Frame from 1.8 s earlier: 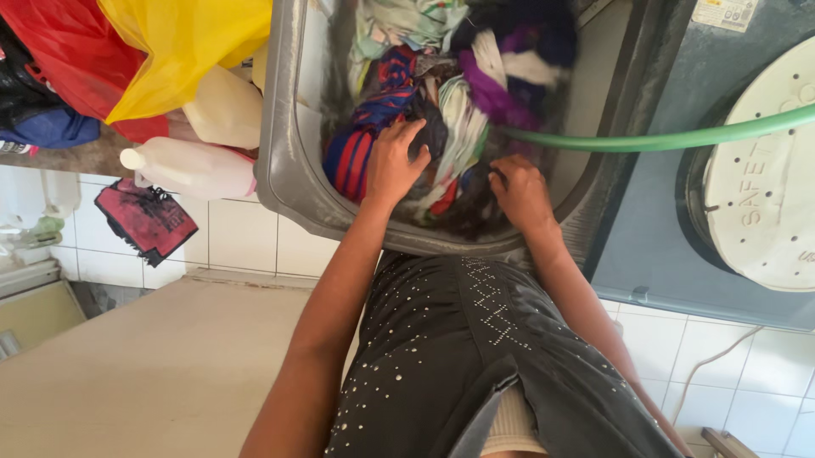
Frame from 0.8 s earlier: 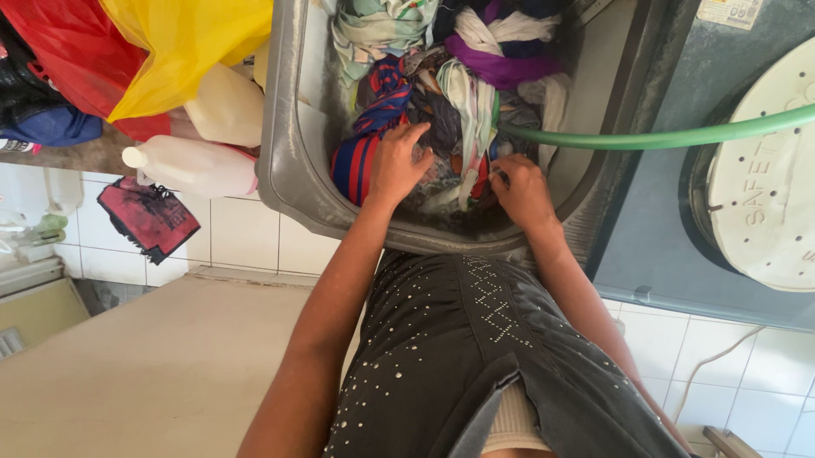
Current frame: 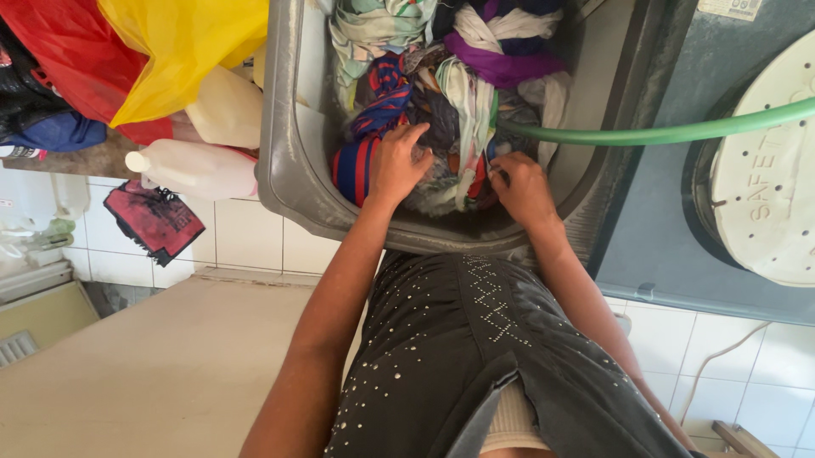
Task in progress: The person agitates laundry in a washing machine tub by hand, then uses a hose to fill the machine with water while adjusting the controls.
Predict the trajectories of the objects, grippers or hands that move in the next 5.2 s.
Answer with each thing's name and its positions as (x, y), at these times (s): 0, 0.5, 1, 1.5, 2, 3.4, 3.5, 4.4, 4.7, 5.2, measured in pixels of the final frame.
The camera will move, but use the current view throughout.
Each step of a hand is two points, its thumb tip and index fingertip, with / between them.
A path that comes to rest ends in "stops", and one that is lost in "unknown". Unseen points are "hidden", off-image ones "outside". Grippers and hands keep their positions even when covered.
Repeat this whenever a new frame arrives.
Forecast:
red and blue striped jersey: (367, 134) (367, 134) (367, 134) (367, 134) (367, 134) (469, 143) (465, 146) (416, 45) (485, 28) (522, 66)
pale green printed cloth: (382, 32) (382, 32) (382, 32) (382, 32) (382, 32) (390, 81) (403, 69) (579, 24) (555, 52) (454, 179)
dark grey garment: (439, 117) (439, 117) (439, 117) (440, 74) (452, 143) outside stops
left hand: (427, 152)/(426, 124) (428, 151)/(427, 125) (432, 165)/(425, 133) (416, 157)/(412, 133) (412, 151)/(406, 125) (414, 169)/(407, 127) (432, 167)/(422, 122) (453, 155)/(445, 148) (466, 164)/(457, 121) (453, 100)/(446, 63)
right hand: (493, 173)/(494, 160) (492, 175)/(494, 162) (462, 147)/(465, 109) (431, 142)/(426, 95) (441, 237)/(446, 201) (446, 205)/(448, 203) (452, 204)/(453, 202) (458, 103)/(459, 55) (499, 86)/(489, 51) (458, 196)/(471, 182)

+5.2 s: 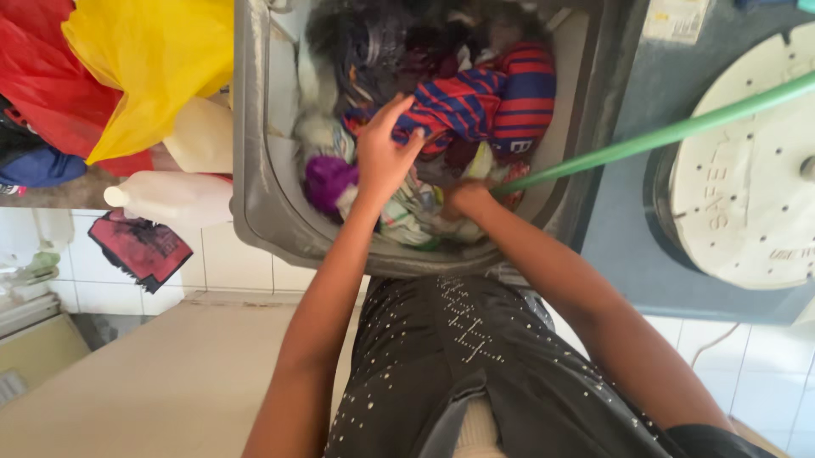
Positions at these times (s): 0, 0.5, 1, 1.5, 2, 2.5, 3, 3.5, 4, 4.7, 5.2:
red and blue striped jersey: (471, 104) (497, 145) (444, 195) (456, 188) (509, 103) (490, 74) (432, 94) (378, 168) (462, 226) (508, 61) (508, 61)
pale green printed cloth: (420, 210) (386, 203) (386, 203) (386, 203) (386, 203) (386, 203) (386, 203) (386, 203) (386, 203) (446, 161) (471, 98)
dark grey garment: (372, 51) (372, 51) (372, 51) (372, 51) (345, 103) (346, 179) stops
purple garment: (329, 181) (329, 181) (329, 181) (329, 181) (329, 181) (377, 222) (314, 149) stops
left hand: (419, 130)/(409, 96) (462, 181)/(452, 131) (445, 241)/(442, 213) (387, 134)/(385, 97) (418, 194)/(403, 168) (427, 251)/(425, 217) (438, 122)/(427, 68) (462, 186)/(453, 152) (455, 198)/(440, 188) (463, 258)/(440, 231) (439, 174)/(432, 155)
right hand: (440, 215)/(452, 199) (480, 122)/(479, 118) (477, 184)/(458, 112) (479, 156)/(477, 158) (468, 155)/(466, 117) (435, 164)/(428, 124) (430, 190)/(437, 177) (450, 235)/(451, 228) (424, 166)/(431, 133) (447, 170)/(456, 146) (481, 180)/(484, 180)

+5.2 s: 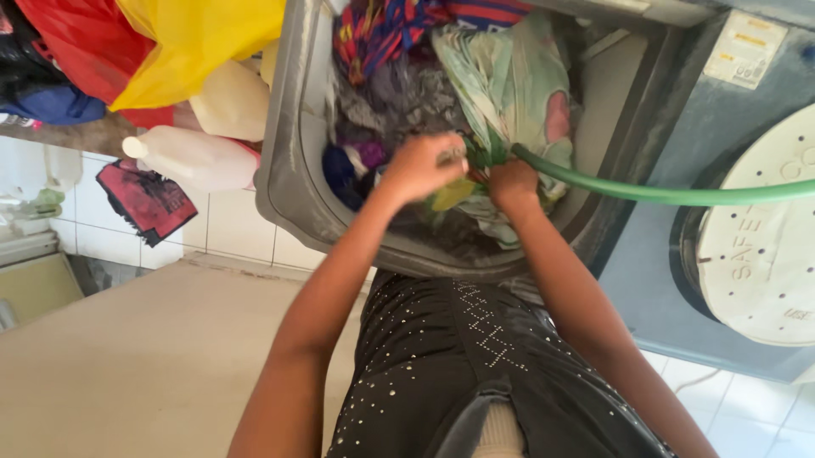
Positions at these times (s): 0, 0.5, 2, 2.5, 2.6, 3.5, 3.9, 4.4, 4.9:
red and blue striped jersey: (401, 25) (389, 21) (395, 47) (434, 32) (434, 32) (492, 170) (403, 195) (367, 69) (513, 45)
pale green printed cloth: (509, 95) (516, 87) (505, 59) (527, 116) (522, 116) (416, 152) (405, 47) (513, 30) (515, 132)
white garment: hidden hidden hidden hidden hidden hidden hidden (480, 148) (422, 141)
navy blue garment: (341, 176) (341, 176) (341, 176) (341, 176) (341, 176) (341, 176) (341, 176) (341, 176) (409, 118)
left hand: (463, 168)/(458, 149) (445, 57)/(482, 33) (404, 149)/(387, 100) (501, 131)/(475, 62) (506, 162)/(483, 87) (429, 177)/(429, 145) (444, 125)/(437, 95) (412, 192)/(414, 181) (424, 169)/(398, 133)
right hand: (497, 181)/(500, 181) (497, 195)/(498, 198) (503, 117)/(527, 105) (474, 222)/(480, 222) (455, 238)/(474, 226) (457, 173)/(488, 145) (436, 228)/(441, 219) (472, 95)/(480, 46) (486, 161)/(495, 134)

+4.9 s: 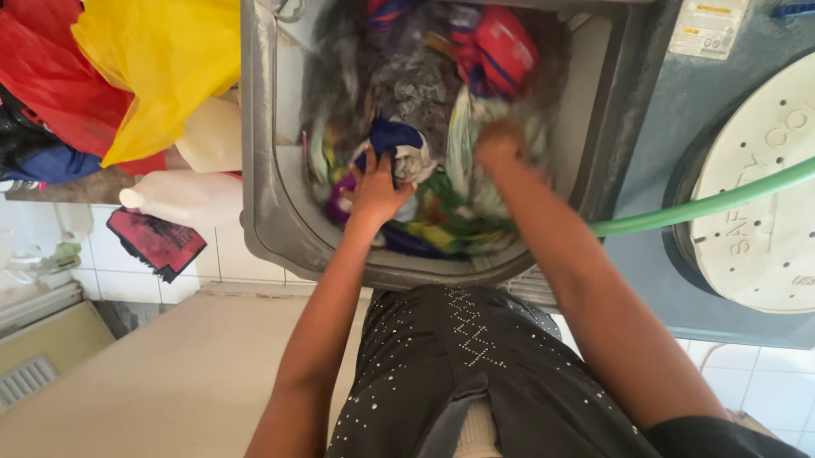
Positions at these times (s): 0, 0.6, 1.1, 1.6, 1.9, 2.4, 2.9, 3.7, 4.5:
red and blue striped jersey: (490, 51) (519, 168) (375, 189) (357, 56) (357, 56) (357, 56) (542, 59) (523, 98) (346, 73)
pale green printed cloth: (490, 146) (412, 195) (514, 135) stops
green and yellow patterned garment: (446, 216) (355, 128) (517, 125) (517, 125) (517, 125) (480, 210) (478, 214) (462, 215) (462, 215)
white garment: (410, 159) (417, 82) (457, 101) (451, 170) (431, 211) (398, 165) (393, 160) (392, 167) (452, 173)
purple garment: (341, 200) (449, 129) (549, 63) hidden hidden hidden (347, 196) stops
navy blue garment: (392, 140) (403, 44) (477, 130) (437, 201) (407, 148) stops
left hand: (415, 186)/(386, 154) (418, 195)/(410, 180) (384, 193)/(376, 181) (429, 144)/(419, 108) (461, 150)/(440, 109) (452, 200)/(440, 187) (429, 243)/(423, 232) (403, 191)/(396, 157) (440, 183)/(431, 152)
right hand: (479, 168)/(485, 140) (415, 230)/(432, 232) (470, 120)/(466, 44) (456, 193)/(458, 195) (445, 218)/(446, 216) (461, 183)/(465, 157) (491, 96)/(507, 27) (496, 176)/(504, 175) (453, 205)/(454, 162)

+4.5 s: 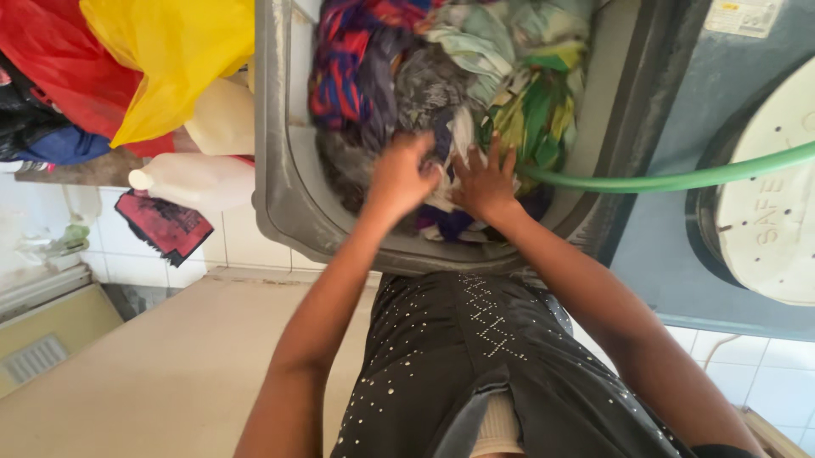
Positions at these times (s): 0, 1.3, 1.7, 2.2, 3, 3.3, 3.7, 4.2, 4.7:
red and blue striped jersey: (346, 57) (430, 225) (335, 78) (335, 78) (335, 78) (335, 78) (334, 89) (328, 103) (323, 119)
pale green printed cloth: (497, 36) (497, 36) (454, 201) (524, 155) (462, 50) stops
green and yellow patterned garment: (535, 114) (535, 114) (535, 114) (426, 220) (443, 131) (443, 131) (443, 131) (443, 131) (503, 114)
white garment: (456, 159) (437, 21) (377, 118) (377, 118) (401, 172) (454, 149) (455, 154) (441, 149) (464, 155)
dark grey garment: (407, 83) (407, 83) (407, 83) (407, 83) (407, 83) (357, 174) (327, 201) stops
left hand: (441, 173)/(432, 141) (427, 148)/(442, 89) (449, 231)/(428, 200) (459, 197)/(457, 174) (429, 226)/(461, 194) (424, 171)/(423, 170) (354, 137)/(359, 101) (385, 143)/(381, 127) (415, 148)/(414, 119)
right hand: (454, 197)/(455, 153) (482, 229)/(484, 216) (483, 175)/(490, 133) (470, 168)/(473, 144) (430, 159)/(411, 117) (442, 170)/(429, 151) (451, 185)/(452, 183) (446, 185)/(453, 178) (456, 171)/(452, 130)

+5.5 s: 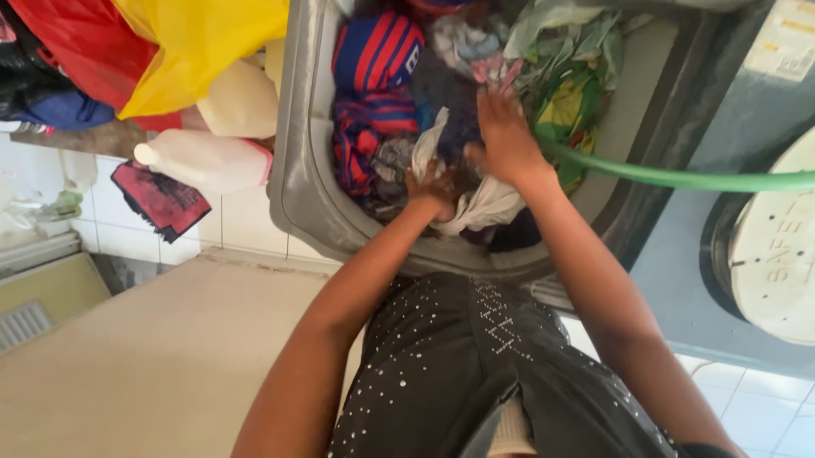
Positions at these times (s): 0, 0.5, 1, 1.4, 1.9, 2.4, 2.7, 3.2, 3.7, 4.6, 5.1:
red and blue striped jersey: (376, 89) (376, 89) (376, 89) (376, 89) (376, 89) (553, 90) (524, 174) (467, 197) (412, 84) (541, 86) (513, 165)
green and yellow patterned garment: (567, 114) (567, 114) (526, 211) (494, 228) (434, 227) (361, 176) (350, 115) (404, 3) stops
white garment: (469, 197) (439, 201) (426, 206) (381, 176) (377, 134) (381, 84) (381, 84) (525, 44) (503, 136) (387, 76) (459, 31)
dark grey garment: (395, 163) (395, 163) (399, 129) (383, 112) (383, 112) (383, 112) hidden hidden hidden hidden hidden
left hand: (453, 204)/(474, 180) (430, 219)/(432, 212) (406, 197)/(405, 135) (407, 243)/(417, 188) (394, 230)/(392, 212) (426, 184)/(430, 144) (395, 159)/(404, 132) (431, 179)/(444, 143) (475, 131)/(485, 82) (413, 153)/(415, 111) (466, 177)/(469, 154)
right hand: (467, 152)/(482, 90) (478, 161)/(482, 154) (473, 214)/(473, 204) (436, 227)/(412, 186) (425, 227)/(421, 216) (471, 141)/(468, 96) (479, 116)/(482, 55) (477, 156)/(498, 87) (445, 194)/(457, 197) (450, 201)/(459, 174) (458, 201)/(455, 203)

